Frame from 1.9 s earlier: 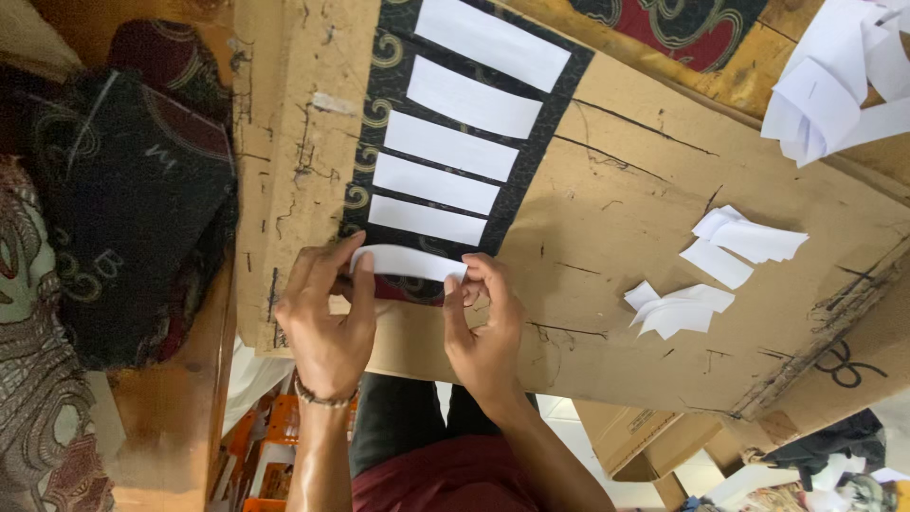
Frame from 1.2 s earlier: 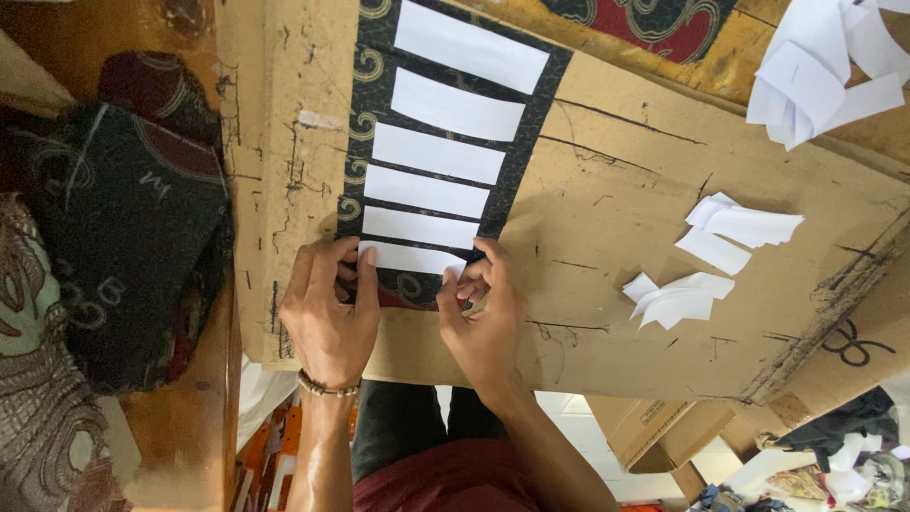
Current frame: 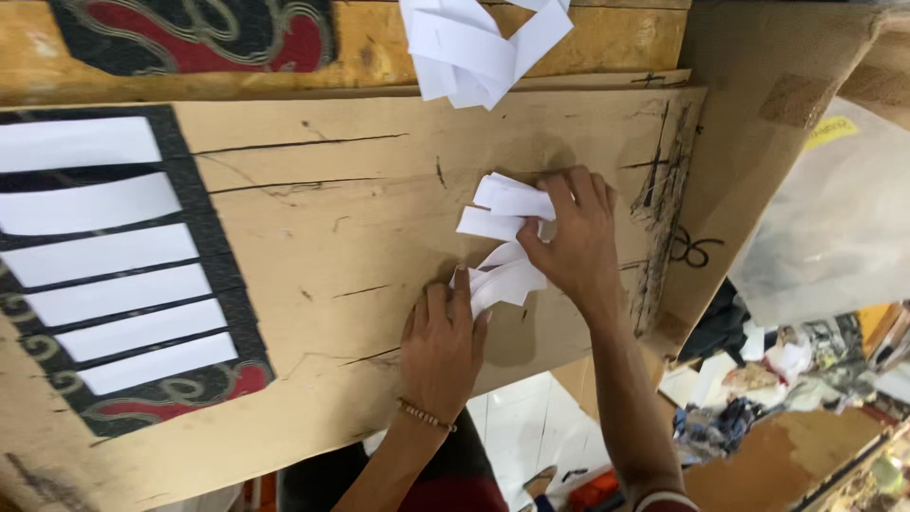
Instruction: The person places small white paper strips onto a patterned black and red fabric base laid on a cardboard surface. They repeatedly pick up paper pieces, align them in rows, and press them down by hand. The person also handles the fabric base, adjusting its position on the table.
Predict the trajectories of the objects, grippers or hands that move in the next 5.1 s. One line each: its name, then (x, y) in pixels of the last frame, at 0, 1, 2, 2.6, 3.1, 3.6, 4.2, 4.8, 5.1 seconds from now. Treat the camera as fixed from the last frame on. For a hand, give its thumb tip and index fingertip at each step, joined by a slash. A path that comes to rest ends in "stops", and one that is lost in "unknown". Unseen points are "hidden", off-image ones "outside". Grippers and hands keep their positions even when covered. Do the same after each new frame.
white paper strip: hidden hidden hidden hidden hidden hidden (520, 236) (541, 238) (305, 420)
black and red fabric piece: hidden hidden outside (182, 349) (191, 452) (171, 388) (171, 398) stops
small bunch of white paper strips: (500, 280) (607, 261) (589, 265) stops
left hand: (484, 317)/(459, 271) (549, 305)/(527, 268) (270, 422)/(264, 372) outside/(75, 352) (133, 462)/(149, 437) (76, 417)/(21, 399) (61, 420)/(9, 430) (220, 396)/(170, 378) (294, 433)/(269, 404)
right hand: (535, 225)/(543, 189) (508, 214)/(511, 179) outside (203, 409)/(206, 417) (203, 455)/(221, 438) (229, 381)/(234, 331) (503, 255)/(530, 217) (541, 268)/(558, 232) (341, 427)/(338, 392)

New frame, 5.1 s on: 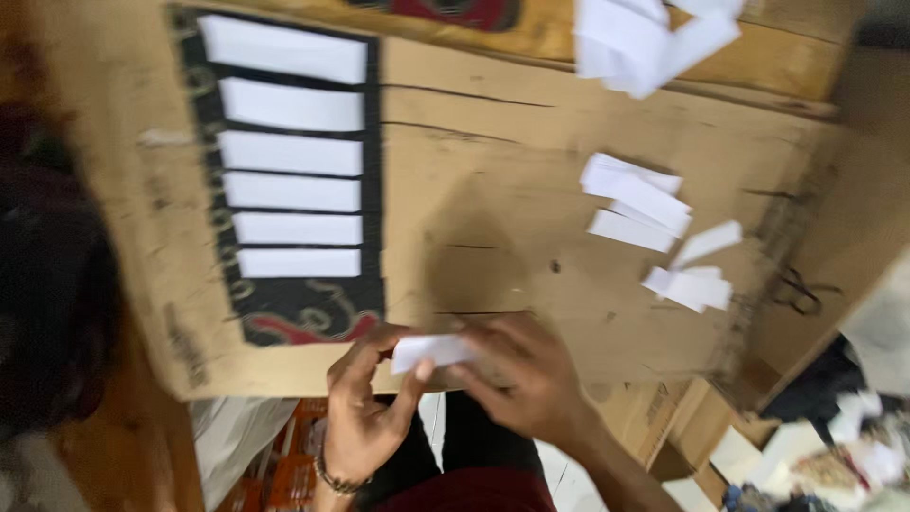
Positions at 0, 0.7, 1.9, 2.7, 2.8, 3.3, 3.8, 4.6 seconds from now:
white paper strip: (434, 351) (311, 336) (384, 322) (312, 300) stops
black and red fabric piece: (441, 11) (441, 11) (441, 11) (441, 11) (441, 11) (441, 11) (441, 11) (487, 13)
left hand: (420, 363)/(403, 333) (286, 333)/(257, 321) (335, 317)/(330, 310) (249, 304)/(237, 299) (249, 303)/(236, 298) (249, 302)/(240, 300) (220, 322)/(208, 318) (336, 294)/(310, 262)
right hand: (461, 365)/(468, 330) (339, 343)/(332, 321) (414, 328)/(415, 316) (341, 302)/(356, 272) (340, 303)/(356, 272) (339, 298)/(356, 273) (444, 85)/(452, 48) (501, 52)/(495, 21)

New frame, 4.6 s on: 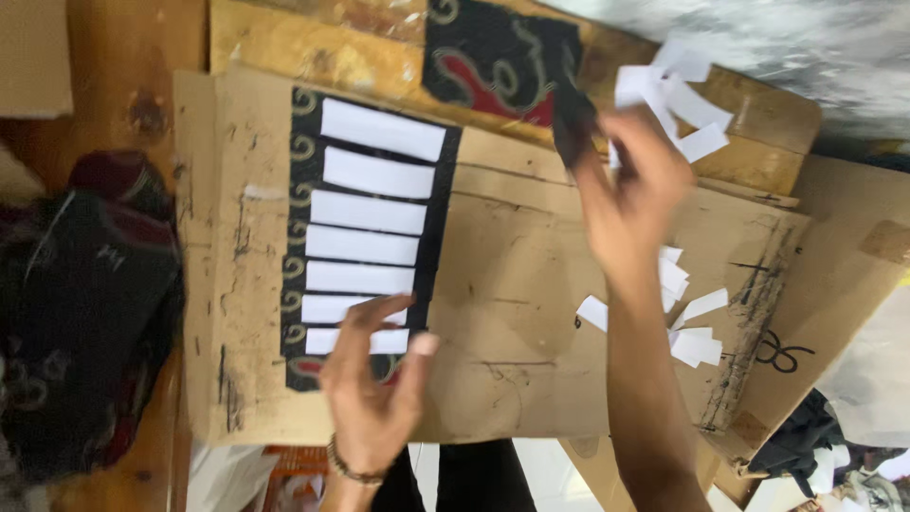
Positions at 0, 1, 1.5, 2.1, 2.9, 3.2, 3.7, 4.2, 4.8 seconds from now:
white paper strip: (594, 313) (594, 313) (594, 313) (613, 316) (359, 382) (355, 372) (357, 368) (368, 367) (368, 367)
black and red fabric piece: (573, 121) (351, 396) (357, 382) (364, 390) stops
black and red fabric piece: (498, 60) (498, 60) (498, 60) (498, 60) (498, 60) (498, 60) (498, 60) (498, 60) (522, 62)
left hand: (427, 331)/(402, 302) (310, 396)/(297, 385) (299, 389)/(274, 376) (339, 381)/(318, 377) (322, 402)/(308, 395) (314, 387)/(303, 386) (318, 382)/(309, 380) (313, 386)/(300, 385) (323, 360)/(310, 364)
right hand: (579, 149)/(582, 128) (406, 401)/(410, 381) (405, 383)/(419, 344) (624, 327)/(635, 316) (383, 380)/(390, 360) (382, 372)/(394, 346) (388, 366)/(404, 337) (426, 352)/(446, 324) (506, 86)/(509, 52)

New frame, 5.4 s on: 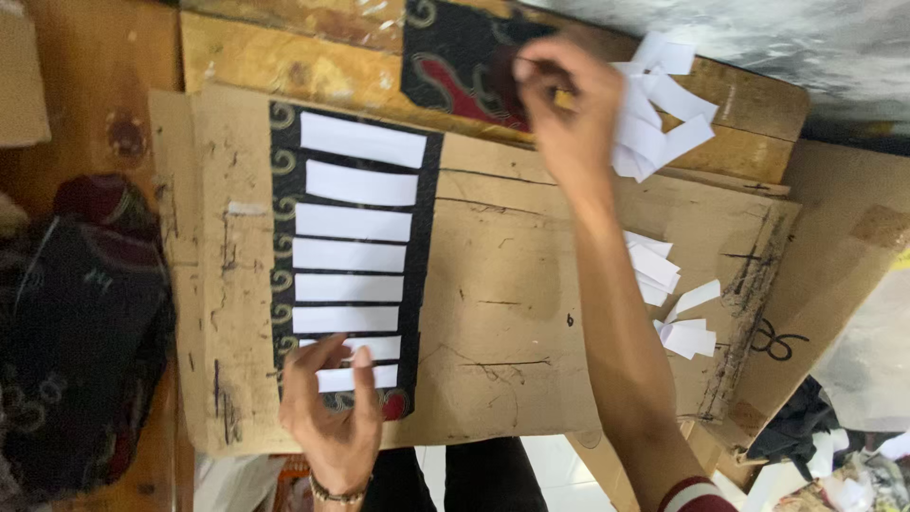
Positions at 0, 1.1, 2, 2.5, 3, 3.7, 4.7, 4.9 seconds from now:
white paper strip: hidden hidden hidden (650, 263) (653, 264) (358, 427) (333, 401) (334, 399)
black and red fabric piece: (515, 78) (357, 438) (353, 421) stops
left hand: (363, 346)/(340, 332) (313, 448)/(296, 433) (287, 406)/(256, 407) unknown
right hand: (526, 74)/(523, 56) (396, 437)/(398, 413) (526, 343)/(543, 324) (647, 276)/(666, 254) (640, 305)/(661, 284) (390, 424)/(387, 407) (368, 399)/(384, 357) (369, 398)/(385, 356)

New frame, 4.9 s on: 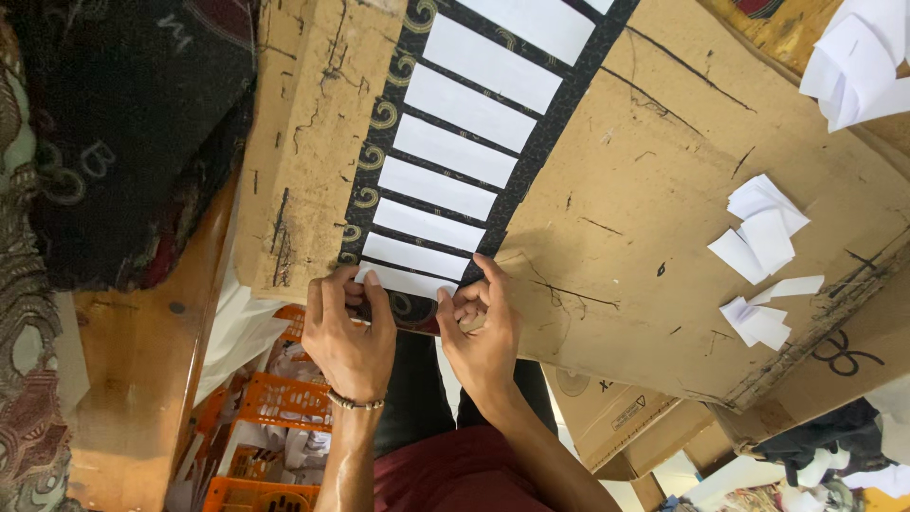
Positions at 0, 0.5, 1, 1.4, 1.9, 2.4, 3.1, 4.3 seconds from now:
white paper strip: (407, 282) (424, 289) stops
black and red fabric piece: outside outside outside outside (721, 247) (718, 102) (686, 100) (686, 100)
large loose pile of white paper strips: (856, 68) (856, 68) (856, 68) (856, 68) (856, 68) (856, 68) (889, 70) outside
left hand: (367, 275)/(356, 269) (358, 280)/(341, 276) (420, 229)/(399, 218) (661, 161)/(643, 106) (784, 233)/(809, 218) (743, 54)/outside (748, 63)/(774, 1) (834, 256)/(858, 215)
right hand: (440, 294)/(473, 254) (542, 264)/(580, 231) outside outside (808, 283)/(851, 225) (771, 143)/(858, 107) (826, 118)/(892, 69) (799, 263)/(841, 242)

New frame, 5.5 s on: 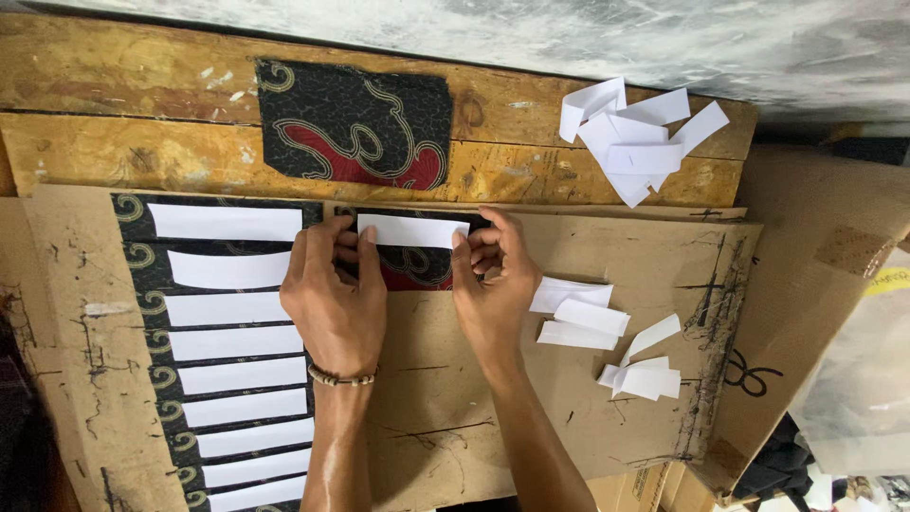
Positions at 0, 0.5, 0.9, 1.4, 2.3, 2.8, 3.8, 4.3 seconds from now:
white paper strip: (412, 232) (413, 231) (394, 225) stops
black and red fabric piece: (355, 124) (355, 124) (355, 124) (359, 111) (407, 347) (403, 285) stops
left hand: (368, 231)/(350, 221) (366, 230)/(348, 223) (330, 246)/(313, 238) (313, 243)/(293, 233) (374, 346)/(380, 328) (338, 290)/(314, 265) (439, 313)/(400, 274) (468, 327)/(427, 287)
right hand: (454, 237)/(478, 211) (455, 235)/(472, 214) (374, 160)/(375, 135) (347, 138)/(336, 123) (448, 355)/(459, 348) (453, 286)/(487, 244) (583, 319)/(597, 296) (582, 327)/(593, 320)

